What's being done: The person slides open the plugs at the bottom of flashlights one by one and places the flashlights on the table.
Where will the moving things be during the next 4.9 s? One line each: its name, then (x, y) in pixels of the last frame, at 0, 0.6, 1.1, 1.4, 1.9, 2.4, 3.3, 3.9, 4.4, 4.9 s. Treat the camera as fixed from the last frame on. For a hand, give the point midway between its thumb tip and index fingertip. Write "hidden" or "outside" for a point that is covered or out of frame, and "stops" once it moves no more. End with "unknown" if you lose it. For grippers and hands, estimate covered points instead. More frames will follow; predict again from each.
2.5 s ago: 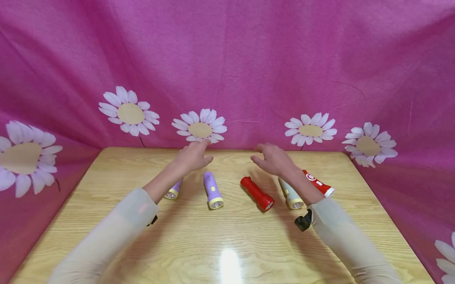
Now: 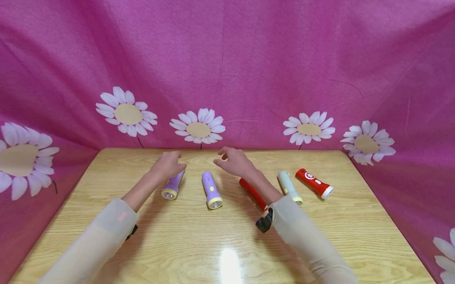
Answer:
left hand: (188, 159) (186, 160) (184, 160) (182, 161) (180, 163) (178, 165) (178, 168) stops
right hand: (220, 157) (212, 159) (204, 161) (199, 163) (194, 165) (191, 169) (189, 171) (187, 175) stops

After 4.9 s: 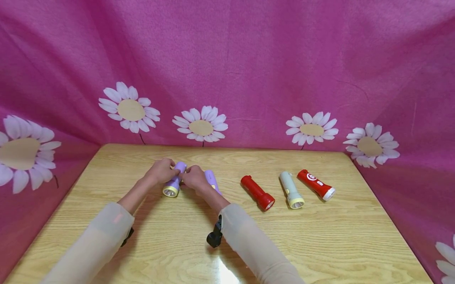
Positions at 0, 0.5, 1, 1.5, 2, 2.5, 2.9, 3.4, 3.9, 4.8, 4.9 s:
purple flashlight with yellow rim: (176, 179) (175, 179) (176, 179) (176, 177) (177, 172) (179, 170) (182, 170) (183, 168) (184, 169) stops
left hand: (182, 167) (183, 167) (184, 168) (184, 167) (185, 160) (187, 158) (189, 157) stops
right hand: (187, 175) (185, 176) (184, 176) (183, 174) (187, 166) (188, 165) (190, 164) stops

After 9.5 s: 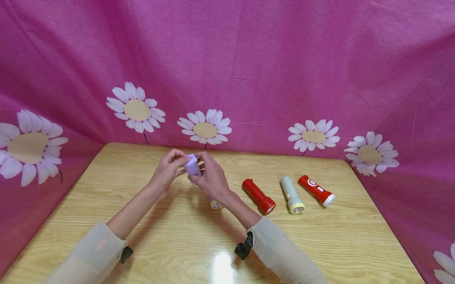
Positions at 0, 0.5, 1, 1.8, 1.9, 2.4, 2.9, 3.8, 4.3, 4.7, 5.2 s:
purple flashlight with yellow rim: (193, 169) (192, 170) (191, 170) (192, 170) (192, 170) (193, 171) (192, 172) (192, 175) (192, 177) stops

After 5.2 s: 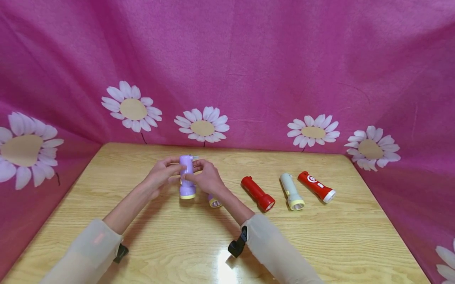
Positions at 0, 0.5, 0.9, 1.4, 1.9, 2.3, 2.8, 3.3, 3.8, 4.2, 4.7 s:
purple flashlight with yellow rim: (187, 177) (185, 178) (184, 178) (183, 178) (181, 181) (181, 184) stops
left hand: (190, 163) (189, 166) (188, 167) (188, 168) (187, 170) (187, 173) stops
right hand: (192, 170) (190, 171) (189, 172) (189, 173) (187, 176) (187, 178) (186, 179) stops

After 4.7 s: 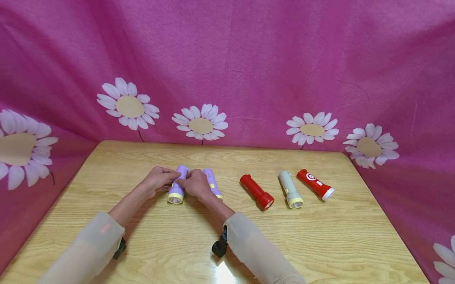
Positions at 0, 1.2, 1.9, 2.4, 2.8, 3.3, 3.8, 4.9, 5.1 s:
right hand: (185, 181) (186, 181) (186, 181) (189, 170) (193, 166) (199, 164) (207, 162) (217, 175) (217, 177)

